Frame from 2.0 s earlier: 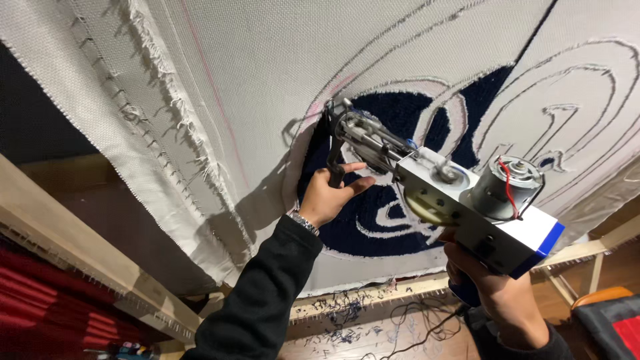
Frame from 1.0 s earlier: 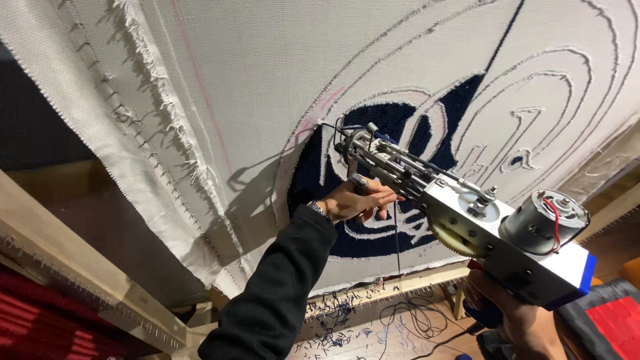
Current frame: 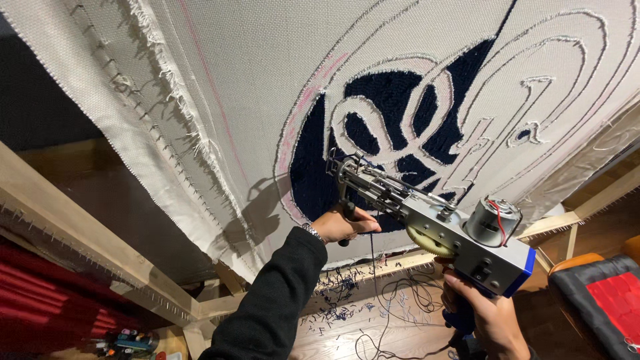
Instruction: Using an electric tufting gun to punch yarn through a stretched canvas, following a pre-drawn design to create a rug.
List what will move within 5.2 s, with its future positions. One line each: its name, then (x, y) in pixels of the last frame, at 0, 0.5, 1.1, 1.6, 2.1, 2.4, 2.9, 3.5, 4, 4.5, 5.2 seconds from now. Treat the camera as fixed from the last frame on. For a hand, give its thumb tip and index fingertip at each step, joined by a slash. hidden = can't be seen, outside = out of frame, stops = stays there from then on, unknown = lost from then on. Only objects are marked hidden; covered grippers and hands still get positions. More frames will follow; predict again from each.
electric tufting gun: (450, 236) (442, 230) (435, 225) (422, 214) (408, 202) (414, 201) (418, 198) (418, 198) (421, 195) (426, 186) (429, 174)
left hand: (376, 230)/(379, 233) (374, 235)/(373, 237) (373, 231)/(373, 232) (367, 212)/(365, 215) (359, 205)/(354, 203) (361, 204)/(357, 195) (361, 200)/(329, 205) (360, 196)/(357, 190) (360, 190)/(355, 186) (358, 186)/(355, 179) (356, 173)/(351, 170)
right hand: (448, 283)/(453, 287) (441, 278)/(443, 281) (435, 269)/(438, 274) (418, 255)/(423, 259) (413, 245)/(422, 247) (417, 248)/(417, 242) (421, 247)/(422, 238) (423, 244)/(420, 233) (422, 241)/(422, 231) (426, 231)/(420, 223) (428, 225)/(420, 214)

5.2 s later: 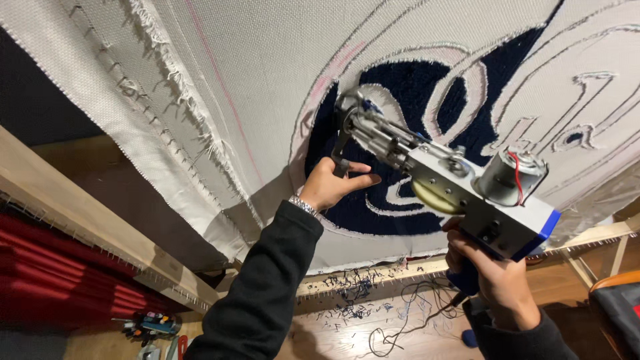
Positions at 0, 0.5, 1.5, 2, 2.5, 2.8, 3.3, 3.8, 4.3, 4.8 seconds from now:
electric tufting gun: (460, 187) (466, 178) (487, 183) (530, 210) (511, 235) (494, 240) (485, 241) (466, 240) (459, 237) (457, 232)
left hand: (377, 183)/(372, 176) (377, 175)/(371, 172) (380, 172)/(383, 141) (420, 196)/(428, 199) (417, 229)/(418, 225) (411, 237)/(411, 236) (404, 243)/(404, 241) (399, 244)/(404, 235) (395, 241)/(401, 230) (393, 237)/(399, 228)
right hand: (455, 244)/(447, 230) (461, 233)/(457, 228) (479, 245)/(476, 242) (523, 270)/(511, 268) (512, 290)/(521, 311) (500, 293)/(514, 312) (491, 293)/(499, 306) (470, 292)/(482, 305) (463, 289)/(473, 299) (459, 284)/(469, 296)

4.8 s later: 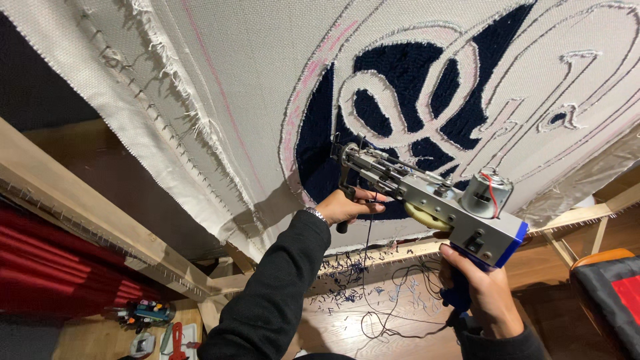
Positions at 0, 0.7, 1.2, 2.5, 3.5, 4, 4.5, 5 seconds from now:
electric tufting gun: (443, 207) (441, 209) (435, 202) (423, 187) (434, 177) (438, 168) (442, 159) (448, 148)
left hand: (382, 214)/(388, 206) (380, 210)/(383, 203) (371, 202)/(370, 200) (332, 176)/(317, 193) (330, 164)/(320, 180) (328, 158)/(317, 175) (326, 149)/(318, 166) (327, 141)/(318, 157)
right hand: (444, 255)/(454, 266) (441, 254)/(454, 267) (434, 246)/(441, 256) (421, 234)/(421, 232) (427, 226)/(426, 222) (435, 222)/(434, 213) (431, 216)/(434, 219) (437, 205)/(439, 205)

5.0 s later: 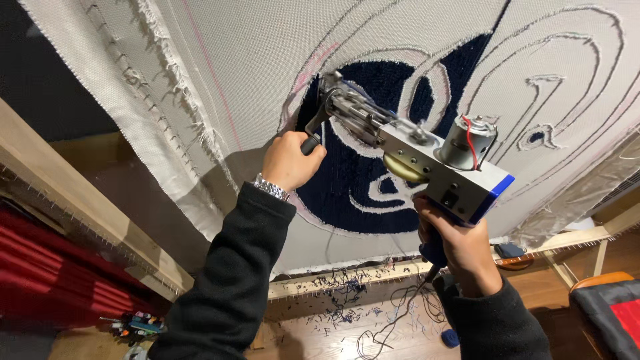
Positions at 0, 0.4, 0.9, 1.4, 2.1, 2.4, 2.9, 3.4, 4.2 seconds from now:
electric tufting gun: (425, 159) (430, 150) (435, 144) (468, 179) (464, 223) (460, 225) (454, 225) (443, 224) (427, 214)
left hand: (318, 153)/(309, 167) (318, 144)/(308, 159) (321, 135)/(308, 149) (382, 170)/(398, 158) (388, 222)/(394, 222) (386, 232)/(385, 231) (375, 236)/(377, 237) (379, 237)/(379, 235) (371, 225)/(370, 225)
right hand: (415, 211)/(417, 211) (421, 204)/(424, 203) (425, 198)/(425, 196) (462, 234)/(460, 230) (466, 271)/(473, 278) (462, 272)/(473, 282) (457, 272)/(458, 277) (443, 273)/(450, 277) (428, 258)/(438, 268)

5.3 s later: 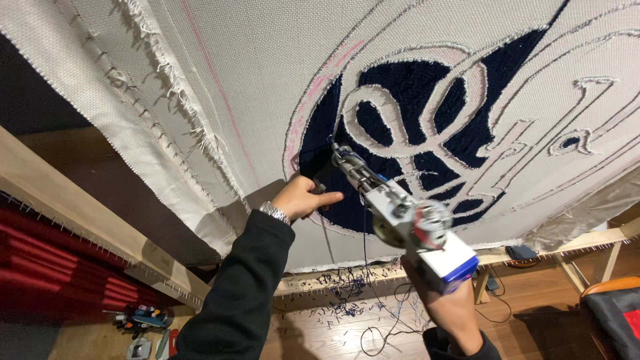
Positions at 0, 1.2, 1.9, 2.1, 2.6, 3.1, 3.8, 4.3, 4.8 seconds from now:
electric tufting gun: (405, 217) (431, 208) (441, 200) (443, 197) (448, 188) (454, 179) (471, 166) (486, 177) (534, 234)
left hand: (344, 200)/(324, 211) (329, 191)/(308, 203) (329, 180)/(306, 191) (327, 176)/(305, 188) (325, 167)/(302, 177) (326, 158)/(302, 169) (328, 142)/(311, 159) (370, 164)/(367, 160) (423, 205)/(426, 212)
right hand: (405, 270)/(418, 241) (425, 259)/(428, 255) (434, 253)/(435, 253) (435, 250)/(436, 249) (437, 245)/(439, 241) (444, 234)/(447, 236) (453, 219)/(454, 231) (476, 238)/(462, 220) (527, 294)/(502, 272)

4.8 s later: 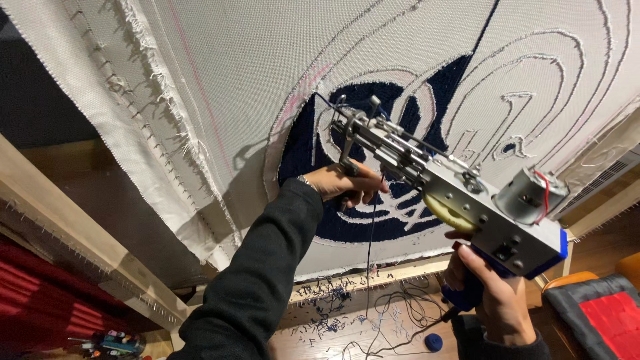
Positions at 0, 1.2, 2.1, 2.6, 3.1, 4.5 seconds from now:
electric tufting gun: (467, 206) (434, 235) (411, 220) (380, 204) (388, 206) (396, 189)
left hand: (381, 190)/(386, 198) (365, 236)/(374, 226) (351, 225)/(360, 220) (326, 203)/(325, 206) (310, 198)/(297, 212) (300, 174)/(290, 189)
right hand: (464, 254)/(446, 241) (434, 283)/(439, 296) (409, 262)/(422, 276) (383, 251)/(397, 229) (388, 250)/(389, 246) (392, 234)/(394, 233)

